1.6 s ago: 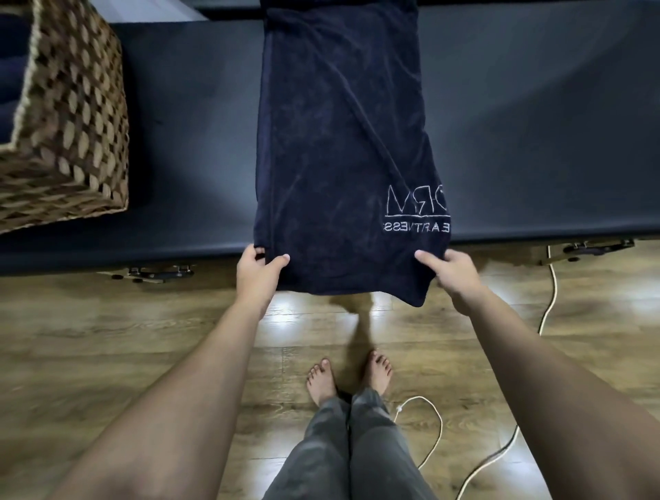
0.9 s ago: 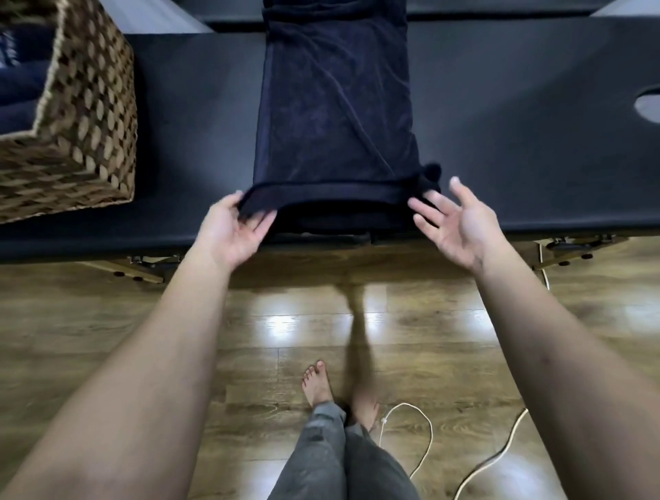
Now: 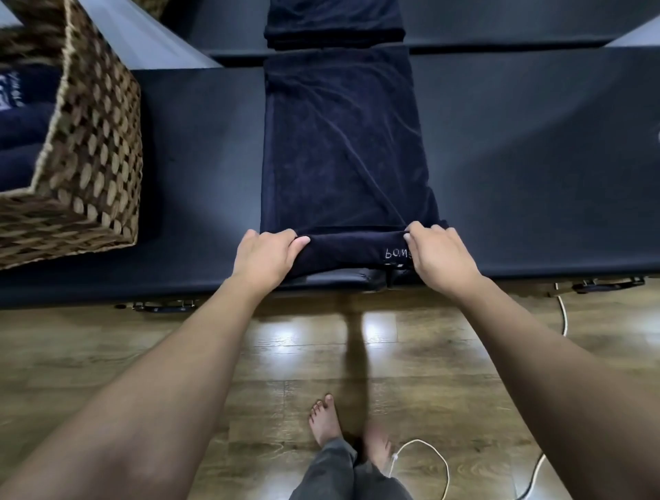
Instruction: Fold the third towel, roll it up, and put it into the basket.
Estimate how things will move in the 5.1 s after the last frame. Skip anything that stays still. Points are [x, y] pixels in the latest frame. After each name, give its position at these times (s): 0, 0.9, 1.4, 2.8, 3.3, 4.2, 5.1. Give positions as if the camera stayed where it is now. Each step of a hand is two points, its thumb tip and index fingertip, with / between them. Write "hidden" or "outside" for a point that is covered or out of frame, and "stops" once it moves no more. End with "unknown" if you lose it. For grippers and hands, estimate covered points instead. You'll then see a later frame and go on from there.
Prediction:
dark navy towel: [346, 165] [349, 161] [350, 156] [349, 138] [348, 131] [347, 117] [344, 95]
left hand: [301, 232]/[285, 249] [341, 243]/[320, 233] [347, 231]/[329, 213] [343, 176]/[327, 197] [341, 175]/[331, 188] [337, 129]/[333, 153] [338, 90]/[331, 114]
right hand: [410, 232]/[416, 241] [377, 239]/[400, 237] [379, 214]/[394, 214] [366, 180]/[377, 187] [359, 155]/[370, 171] [358, 137]/[366, 150] [356, 111]/[356, 117]

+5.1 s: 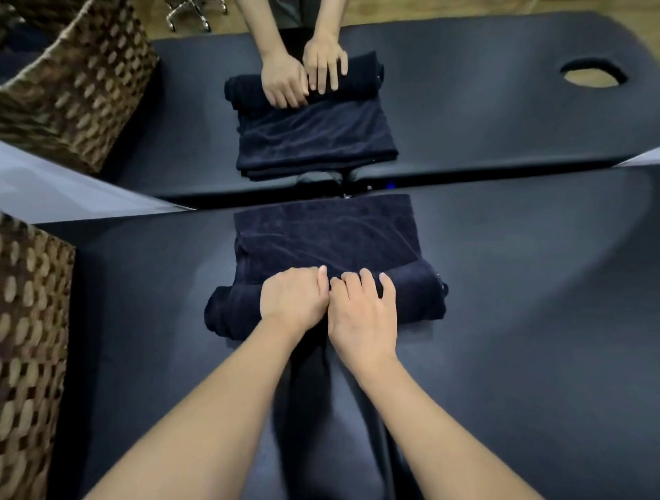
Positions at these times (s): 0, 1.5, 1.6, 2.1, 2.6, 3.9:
dark navy towel: [327, 270] [325, 227] [324, 230] [328, 230] [322, 222] outside
left hand: [319, 264]/[313, 293] [316, 194]/[309, 211] [315, 200]/[308, 214] [315, 209]/[311, 230] [321, 195]/[312, 222] unknown
right hand: [344, 293]/[345, 298] [335, 214]/[339, 218] [333, 205]/[339, 216] [334, 203]/[339, 211] [333, 202]/[329, 196] unknown

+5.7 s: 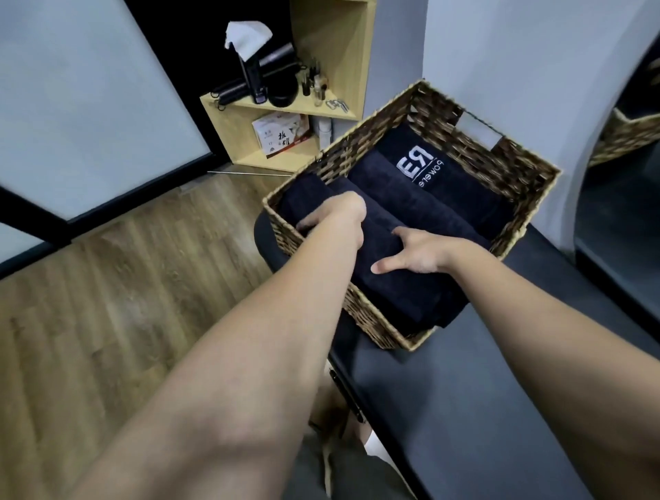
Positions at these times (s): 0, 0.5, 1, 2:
dark navy towel: [369, 250] [366, 263] stops
right hand: [370, 270]/[385, 236] [365, 279]/[381, 246] [360, 278]/[380, 245] [363, 277]/[382, 257]

